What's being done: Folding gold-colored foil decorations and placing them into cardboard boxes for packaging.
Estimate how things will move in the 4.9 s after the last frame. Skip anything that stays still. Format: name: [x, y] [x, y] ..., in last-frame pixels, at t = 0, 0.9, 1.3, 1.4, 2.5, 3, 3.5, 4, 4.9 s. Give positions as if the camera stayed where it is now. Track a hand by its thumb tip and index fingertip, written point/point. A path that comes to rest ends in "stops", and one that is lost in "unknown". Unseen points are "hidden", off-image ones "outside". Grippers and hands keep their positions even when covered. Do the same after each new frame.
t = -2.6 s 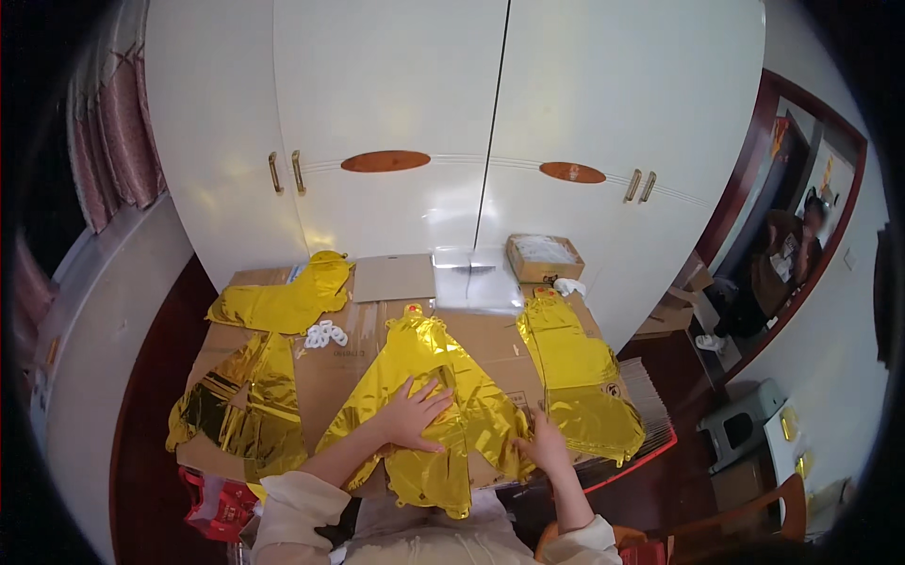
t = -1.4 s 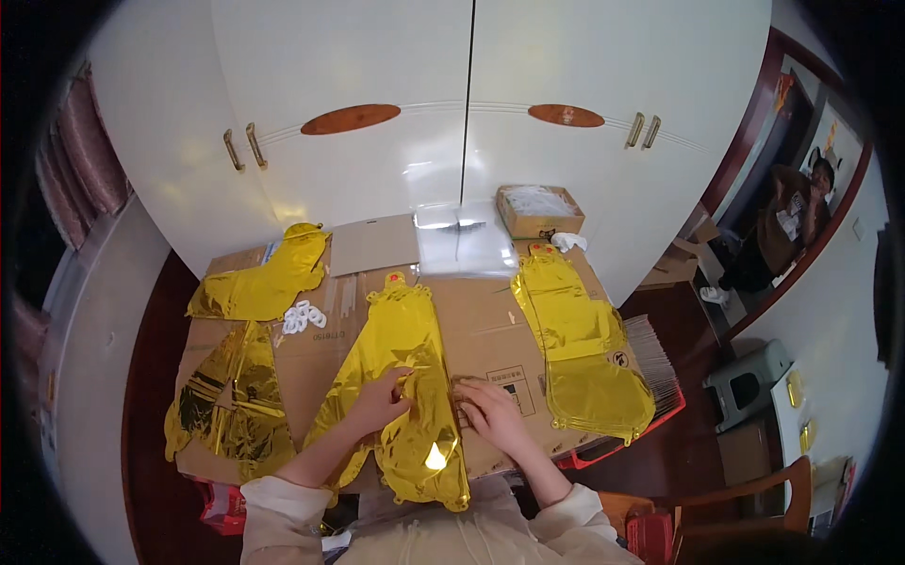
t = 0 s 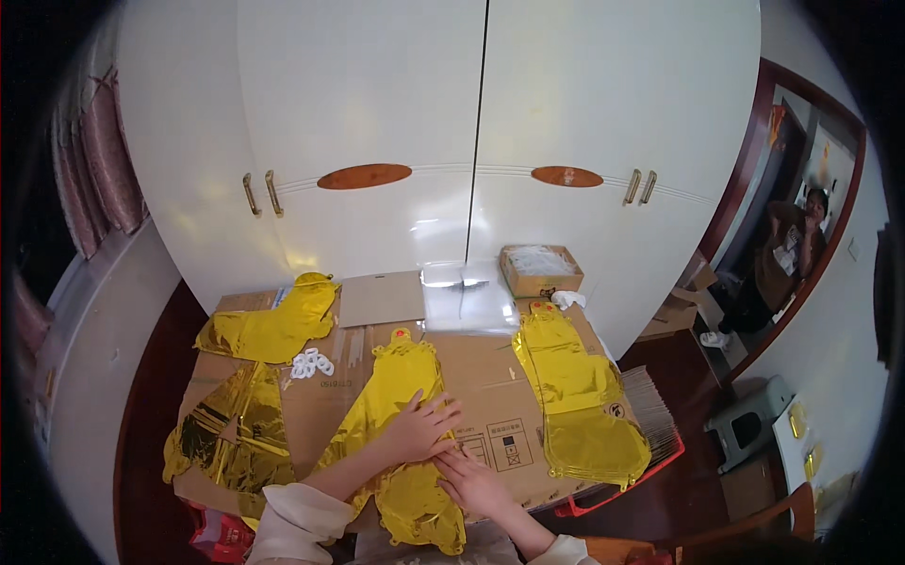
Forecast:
left hand: [452, 443]/[459, 415] [442, 427]/[441, 390] [441, 427]/[435, 370] [441, 427]/[435, 369] [442, 428]/[434, 366] [450, 422]/[434, 355] [438, 369]/[408, 316] [416, 387]/[403, 346] [404, 468]/[398, 428]
right hand: [441, 484]/[436, 457] [439, 487]/[436, 466] [440, 486]/[436, 466] [446, 482]/[441, 463] [451, 485]/[450, 451] [451, 485]/[450, 452] [450, 483]/[450, 452] [454, 480]/[452, 449] [443, 454]/[447, 421]

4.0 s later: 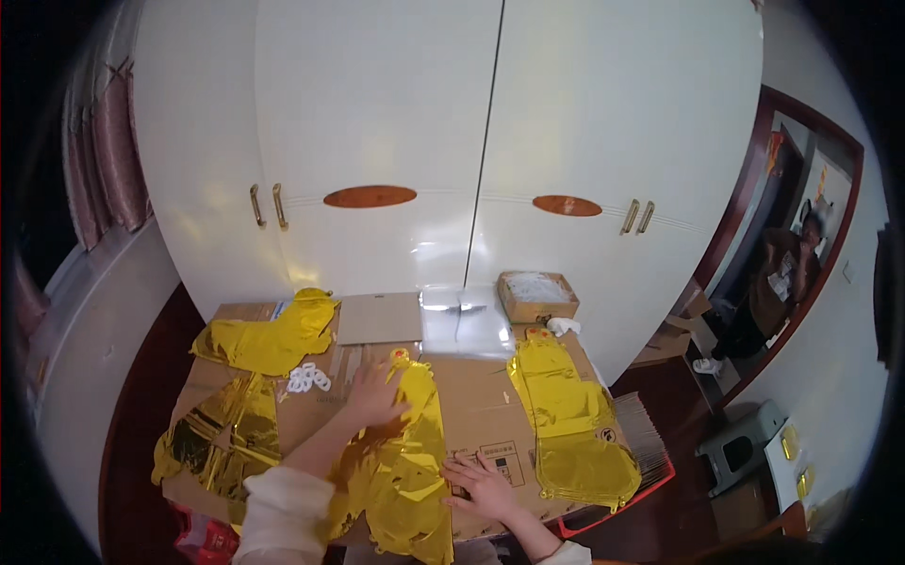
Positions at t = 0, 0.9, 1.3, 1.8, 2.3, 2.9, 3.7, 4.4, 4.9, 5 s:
gold foil star-shaped balloon: [404, 455] [399, 455] [396, 458] [406, 457] [413, 462] [415, 462] [414, 462] [424, 462] stops
left hand: [411, 407]/[398, 366] [396, 485]/[391, 446] [343, 490]/[318, 461] [340, 504]/[319, 485] [373, 508]/[367, 490] [379, 464]/[377, 450] [367, 473]/[362, 449] [386, 458]/[387, 429] [389, 451]/[386, 418] [388, 451]/[385, 416]
right hand: [445, 499]/[444, 469] [435, 473]/[440, 441] [436, 474]/[441, 442] [446, 474]/[450, 442] [424, 481]/[421, 456] [422, 480]/[428, 468] [388, 482]/[386, 453] [434, 482]/[425, 472] stops

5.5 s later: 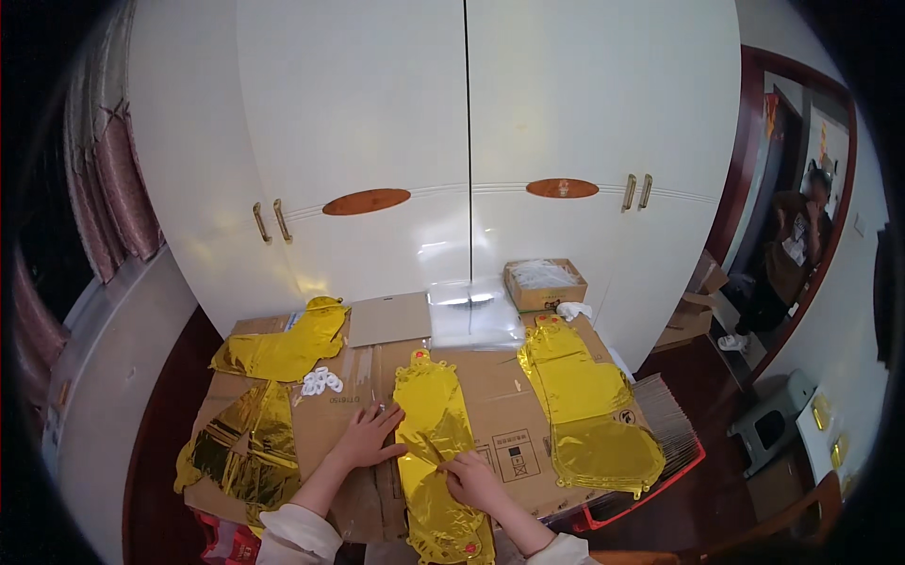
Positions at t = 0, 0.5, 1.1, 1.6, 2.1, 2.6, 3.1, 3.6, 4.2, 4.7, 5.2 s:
right hand: [450, 476]/[441, 468] [452, 477]/[445, 468] [451, 479]/[447, 468] [427, 503]/[415, 483] [423, 518]/[406, 501] [425, 520]/[404, 503] [423, 523]/[402, 508] [425, 548]/[411, 533] [427, 549]/[416, 532] [461, 493]/[458, 468] [459, 398]/[458, 380]

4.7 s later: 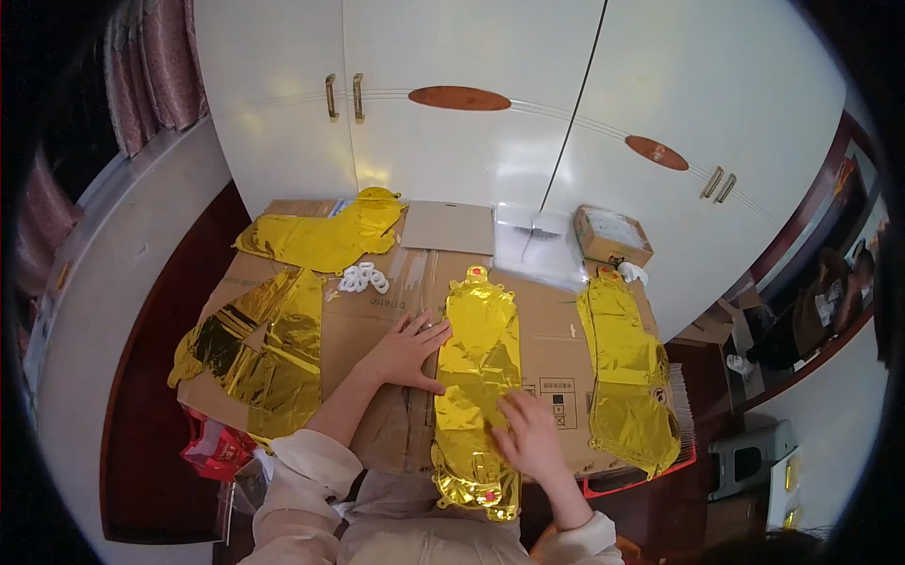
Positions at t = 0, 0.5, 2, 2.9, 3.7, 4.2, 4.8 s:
right hand: [494, 432]/[498, 403] [509, 327]/[511, 308] [503, 291]/[502, 282] [497, 291]/[499, 278] [472, 308]/[467, 295] [472, 401]/[464, 380] [469, 417]/[460, 393]

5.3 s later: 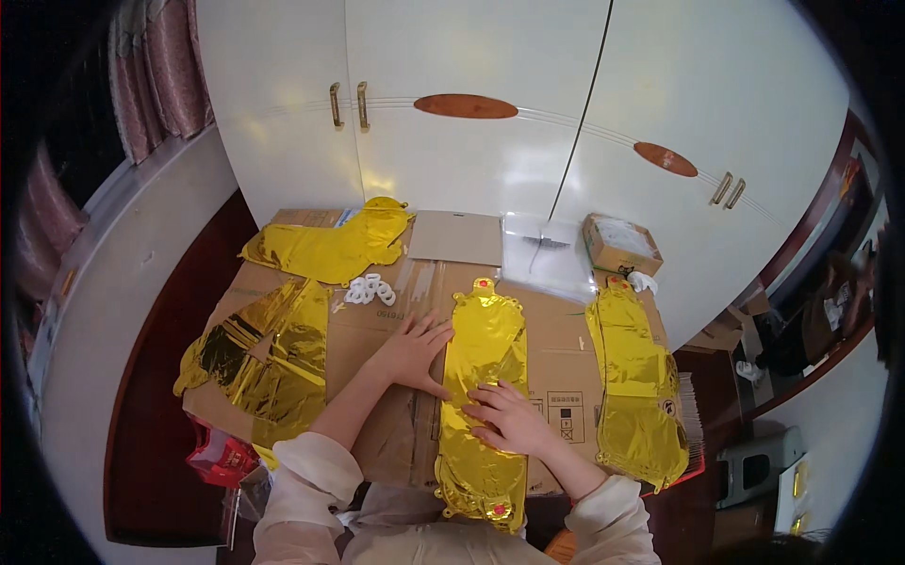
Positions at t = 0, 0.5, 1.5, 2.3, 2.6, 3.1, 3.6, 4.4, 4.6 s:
right hand: [476, 432]/[467, 408] [461, 445]/[448, 423] [476, 413]/[469, 389] [476, 417]/[465, 396] [475, 417]/[465, 396] [471, 423]/[464, 397] [462, 451]/[450, 426] [455, 470]/[435, 456] [455, 469]/[436, 456]

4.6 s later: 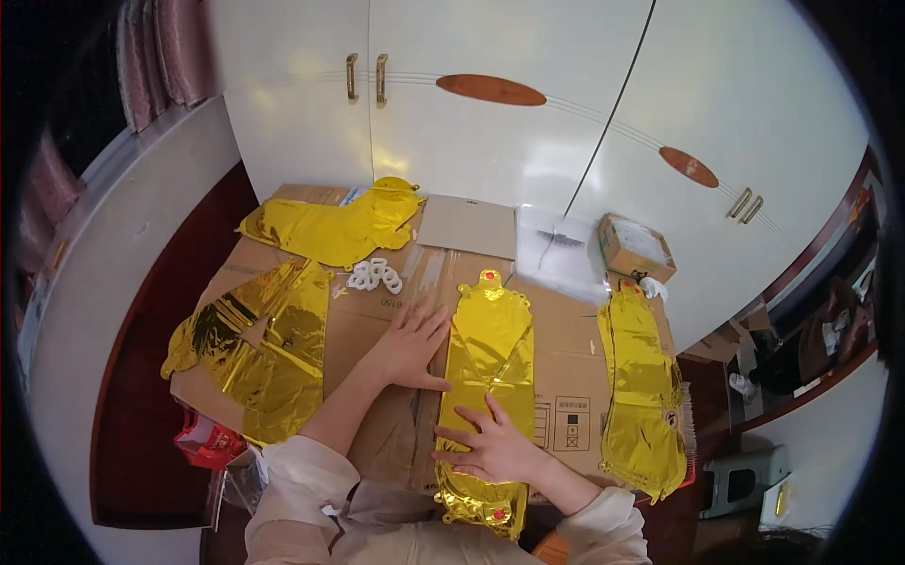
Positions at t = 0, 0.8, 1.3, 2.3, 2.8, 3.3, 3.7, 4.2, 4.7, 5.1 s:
left hand: [445, 385]/[447, 321] [457, 403]/[451, 334] [457, 403]/[453, 331] [447, 371]/[449, 323] [462, 397]/[464, 356] [467, 404]/[465, 355] [467, 417]/[466, 356] stops
right hand: [455, 471]/[436, 456] [453, 475]/[432, 462] [460, 457]/[443, 438] [457, 473]/[433, 462] [459, 464]/[440, 442] [509, 391]/[519, 356] [510, 395]/[520, 356] [515, 391]/[525, 350] [539, 503]/[522, 488] [527, 508]/[522, 500]

